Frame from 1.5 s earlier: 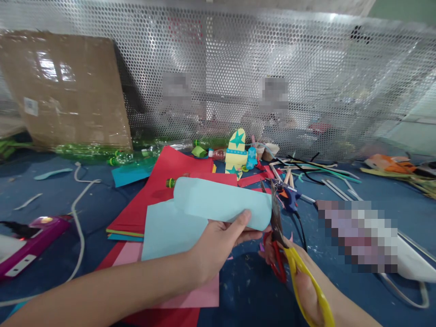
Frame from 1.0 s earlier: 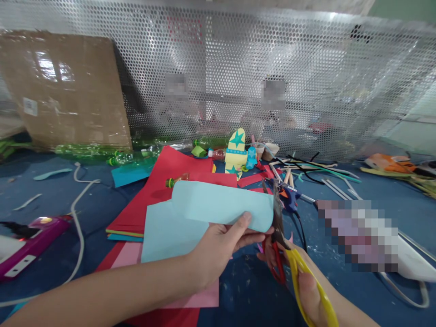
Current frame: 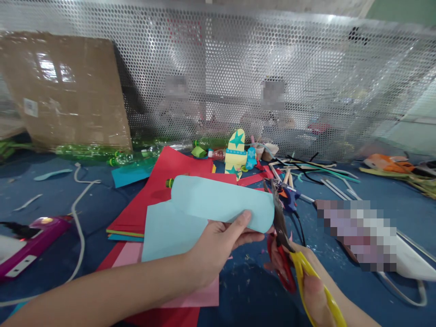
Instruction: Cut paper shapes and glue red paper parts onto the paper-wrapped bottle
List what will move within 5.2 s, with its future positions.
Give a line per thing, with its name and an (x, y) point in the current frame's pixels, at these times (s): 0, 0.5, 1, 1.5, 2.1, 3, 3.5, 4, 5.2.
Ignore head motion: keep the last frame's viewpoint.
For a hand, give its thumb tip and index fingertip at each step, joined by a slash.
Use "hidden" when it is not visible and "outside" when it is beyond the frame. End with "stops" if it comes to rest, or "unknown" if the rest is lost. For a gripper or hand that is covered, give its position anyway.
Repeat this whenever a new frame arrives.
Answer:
light blue rounded paper cutout: (223, 201) (221, 194) (219, 188) (217, 177) (220, 177) (223, 181) (224, 179) (233, 194) (247, 235)
yellow and red handled scissors: (287, 248) (286, 249) (282, 249) (281, 251) (278, 253) (275, 247) (275, 248) (278, 218) (270, 209)
left hand: (253, 210)/(263, 219) (249, 205)/(257, 212) (240, 195)/(244, 197) (240, 191)/(244, 193) (238, 188)/(241, 197) (241, 193)/(244, 200) (241, 194)/(246, 202) (252, 213)/(255, 214) (255, 222)/(249, 227)
right hand: (315, 282)/(272, 266) (317, 282)/(287, 274) (310, 288)/(288, 279) (301, 285)/(292, 277) (296, 283)/(289, 279) (290, 280)/(282, 277) (284, 268)/(280, 275) (278, 225)/(280, 221) (261, 252)/(271, 259)

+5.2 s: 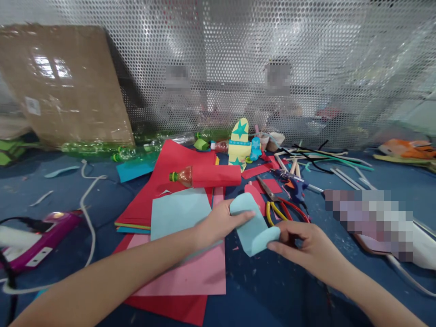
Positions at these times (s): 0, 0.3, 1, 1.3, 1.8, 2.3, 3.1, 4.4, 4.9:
light blue rounded paper cutout: (252, 226) (259, 236) (263, 239) (267, 226) (267, 222) (268, 220) (269, 223) (267, 204) (260, 208)
left hand: (260, 213)/(254, 218) (264, 232)/(262, 240) (265, 253)/(260, 255) (275, 243)/(269, 239) (272, 233)/(269, 238) (271, 237)/(266, 237) (273, 245)/(269, 241) (265, 220)/(267, 224) (269, 228)/(263, 230)
right hand: (267, 242)/(277, 249) (266, 235)/(285, 243) (269, 226)/(271, 224) (277, 217)/(281, 223) (277, 212)/(281, 218) (279, 212)/(281, 216) (277, 217)/(279, 219) (269, 222)/(271, 226) (265, 226)/(278, 234)

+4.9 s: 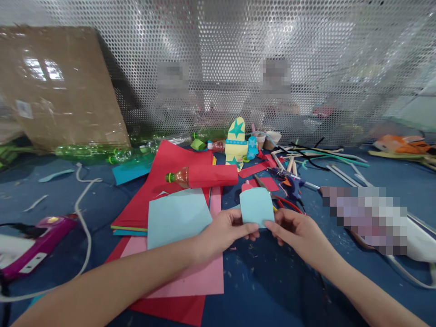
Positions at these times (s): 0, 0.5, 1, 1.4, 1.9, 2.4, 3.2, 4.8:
light blue rounded paper cutout: (257, 207) (254, 213) (252, 221) (260, 237) (260, 220) (245, 191) (238, 179) (261, 178)
yellow and red handled scissors: (279, 202) (279, 202) (279, 202) (279, 202) (279, 202) (277, 213) (288, 189) (280, 234)
left hand: (265, 228)/(259, 230) (243, 200)/(256, 206) (258, 233)/(265, 211) (254, 215)/(265, 212) (248, 205)/(248, 203) (233, 188)/(234, 182) (223, 180)/(226, 175) (227, 184)/(233, 169)
right hand: (262, 226)/(275, 233) (264, 222)/(271, 228) (271, 216)/(265, 216) (264, 226)/(262, 208) (271, 213)/(271, 205) (272, 216)/(276, 208) (283, 201)/(284, 204) (290, 279)/(258, 233)

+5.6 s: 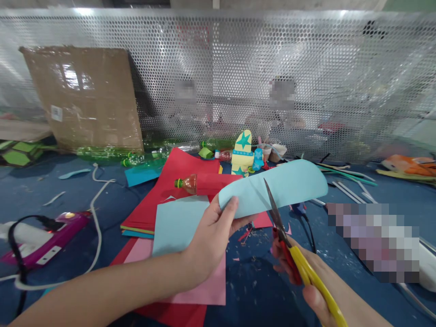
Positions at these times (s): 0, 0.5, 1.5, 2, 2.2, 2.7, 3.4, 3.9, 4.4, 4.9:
light blue rounded paper cutout: (271, 189) (266, 193) (256, 207) (248, 207) (246, 208) (250, 212) (250, 212) (250, 212) (250, 211) (249, 215)
yellow and red handled scissors: (286, 242) (286, 239) (274, 253) (274, 251) (274, 249) (276, 248) (277, 247) (276, 248) (276, 249) (276, 251)
left hand: (237, 193)/(243, 183) (238, 195)/(241, 184) (243, 217)/(263, 189) (242, 215)/(262, 189) (243, 215)/(261, 183) (246, 223)/(264, 186) (247, 223)/(265, 186) (247, 223)/(265, 186) (248, 222)/(263, 184) (248, 228)/(265, 187)
right hand: (303, 292)/(267, 252) (306, 288)/(282, 273) (300, 315)/(279, 286) (301, 324)/(276, 283) (302, 319)/(273, 277) (274, 287)/(272, 275) (317, 320)/(273, 276) (309, 319)/(278, 286) (314, 320)/(287, 292) (305, 322)/(283, 288)

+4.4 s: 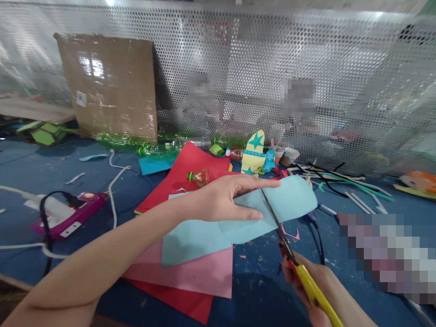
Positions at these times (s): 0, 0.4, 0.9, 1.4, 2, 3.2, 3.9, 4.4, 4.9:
light blue rounded paper cutout: (266, 209) (264, 212) (264, 215) (265, 215) (262, 216) (248, 227) (246, 274) (246, 237) (244, 234)
light blue rounded paper half: hidden hidden hidden hidden hidden (284, 192) (298, 250) (291, 224) (283, 235)
yellow and red handled scissors: (288, 249) (287, 251) (287, 251) (287, 251) (286, 251) (286, 250) (305, 232) stops
left hand: (263, 219)/(282, 184) (263, 225)/(283, 187) (263, 226)/(283, 188) (263, 227)/(281, 187) (262, 230)/(281, 190) (262, 228)/(276, 181) (262, 285)/(294, 241) (256, 241)/(273, 205) (256, 239)/(260, 221)
right hand: (328, 321)/(294, 292) (319, 321)/(291, 288) (317, 318)/(289, 288) unknown

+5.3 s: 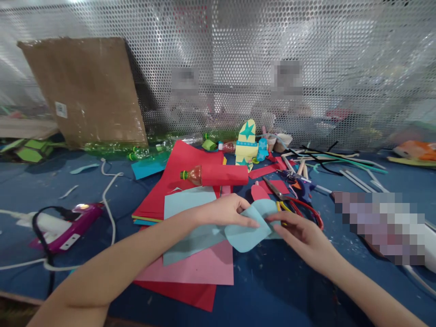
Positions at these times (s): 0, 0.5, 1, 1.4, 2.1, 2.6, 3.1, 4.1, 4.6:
light blue rounded paper cutout: (247, 231) (264, 213) (269, 195) (260, 186) stops
light blue rounded paper half: (270, 216) (282, 217) (284, 197) (273, 180) (276, 166) (268, 174) stops
light blue paper sheet: (193, 228) (195, 228) (195, 231) (210, 225) (231, 247) (232, 247) (254, 242) (249, 225) (251, 232)
left hand: (263, 230)/(255, 229) (222, 227)/(231, 216) (208, 229)/(222, 219) (234, 210)/(230, 205) (252, 219)/(242, 216) (254, 217)/(246, 217) (251, 202)/(244, 207) (245, 191)/(238, 195) (245, 196)/(250, 194)
right hand: (272, 226)/(267, 224) (279, 212)/(282, 215) (281, 193)/(283, 196) (269, 179)/(268, 175) (271, 170)/(271, 166) (269, 179)/(266, 175) (265, 205)/(269, 211) unknown

